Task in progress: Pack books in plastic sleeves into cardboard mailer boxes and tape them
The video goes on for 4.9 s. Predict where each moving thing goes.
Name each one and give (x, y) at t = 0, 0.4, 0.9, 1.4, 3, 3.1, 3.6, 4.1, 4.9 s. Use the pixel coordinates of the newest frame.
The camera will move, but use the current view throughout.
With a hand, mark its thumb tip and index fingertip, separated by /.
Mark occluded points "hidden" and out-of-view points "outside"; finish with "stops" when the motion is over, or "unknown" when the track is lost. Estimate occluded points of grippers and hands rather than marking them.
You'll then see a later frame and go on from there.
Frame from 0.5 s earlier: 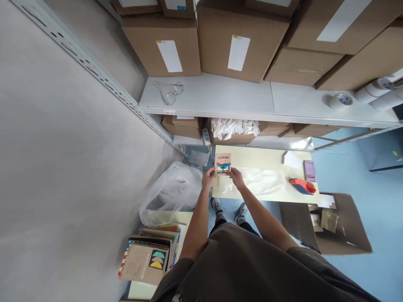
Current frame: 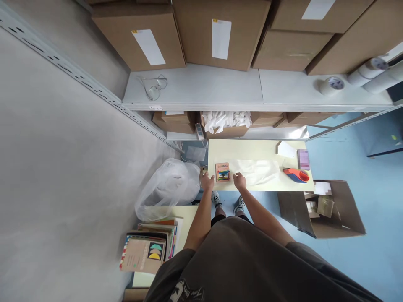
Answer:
small pink book: (222, 172) (220, 170) (227, 167) (233, 169) (233, 166) (230, 166) (241, 163) (238, 164) (247, 161)
translucent plastic sleeve: (255, 172) (255, 172) (255, 172) (251, 169) (243, 165) (240, 166) (244, 165) (243, 165) (249, 163)
left hand: (214, 176)/(209, 172) (216, 175)/(215, 174) (229, 174)/(229, 172) (245, 183)/(244, 176) (240, 168)/(236, 167) (238, 168)/(235, 167) (247, 171)/(245, 168) (238, 170)/(236, 172) (253, 168)/(252, 167)
right hand: (233, 175)/(232, 174) (224, 181)/(221, 174) (228, 171)/(226, 171) (241, 172)/(239, 170) (238, 174)/(235, 169) (237, 175)/(233, 170) (253, 174)/(251, 168) (241, 174)/(238, 168) (257, 170)/(256, 164)

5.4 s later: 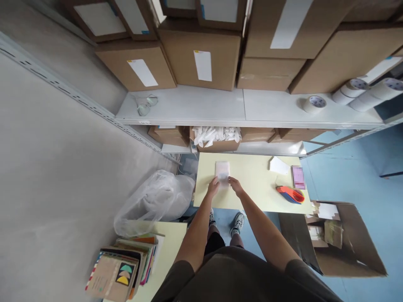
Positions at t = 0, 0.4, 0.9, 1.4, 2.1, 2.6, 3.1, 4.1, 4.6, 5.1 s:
small pink book: (222, 172) (205, 164) stops
translucent plastic sleeve: (222, 173) (205, 164) stops
cardboard mailer box: hidden hidden hidden hidden outside outside outside (196, 280) (255, 202) (236, 183)
left hand: (222, 181)/(220, 177) (203, 172)/(203, 167) (196, 177)/(194, 169) (208, 205)/(201, 196) outside outside outside (182, 296)/(162, 265) (220, 218)/(214, 191) (213, 195)/(212, 178)
right hand: (227, 180)/(226, 178) (208, 171)/(209, 168) (219, 176)/(220, 169) (231, 194)/(226, 183) (184, 295)/(173, 280) outside outside (239, 253)/(230, 230) (280, 218)/(274, 199) (263, 204)/(261, 190)

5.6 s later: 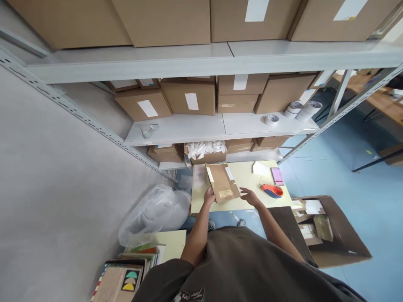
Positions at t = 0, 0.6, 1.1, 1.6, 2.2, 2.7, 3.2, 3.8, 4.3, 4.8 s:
cardboard mailer box: (222, 182) (232, 179) (234, 193) (230, 191) (223, 171) (236, 176) (232, 182) (229, 178) (232, 180) (241, 176)
left hand: (219, 195)/(214, 187) (231, 179)/(224, 173) unknown
right hand: (241, 197)/(238, 189) (247, 188)/(243, 184) (245, 196)/(242, 187) (243, 207)/(239, 198) (237, 189)/(235, 180) (240, 182)/(239, 184) unknown

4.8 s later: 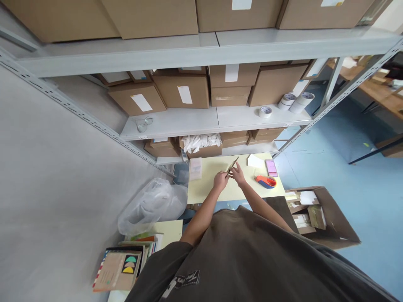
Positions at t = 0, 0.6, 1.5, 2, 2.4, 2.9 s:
cardboard mailer box: (232, 167) (224, 179) (221, 179) (222, 181) stops
left hand: (229, 176)/(230, 176) (223, 179)/(225, 172) (216, 190)/(211, 179) (212, 186)/(213, 188) (213, 186)/(213, 187) (214, 185)/(209, 176)
right hand: (230, 167)/(235, 161) (226, 172)/(228, 167) (220, 169)/(218, 165) (235, 171)/(237, 166) (234, 180)/(235, 183) unknown

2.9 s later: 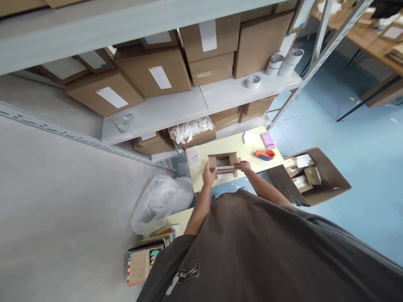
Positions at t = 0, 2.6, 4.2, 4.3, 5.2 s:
orange and blue tape dispenser: (264, 154) (263, 153) (233, 159) (232, 159) (221, 158)
left hand: (216, 169)/(210, 162) (216, 158)/(207, 159) (221, 154)/(220, 157) (219, 154)/(217, 156) (206, 162)/(205, 164)

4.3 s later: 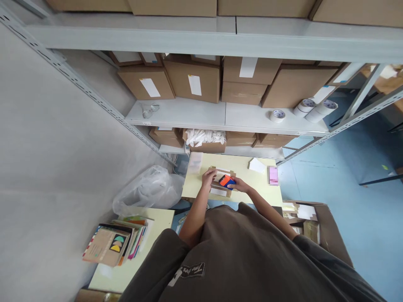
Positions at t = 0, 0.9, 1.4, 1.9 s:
orange and blue tape dispenser: (227, 181) (218, 175) stops
left hand: (217, 170)/(215, 171) (203, 172)/(201, 174) (206, 172)/(205, 175) (211, 182)/(211, 169)
right hand: (227, 186)/(228, 182) (216, 178)/(223, 177) stops

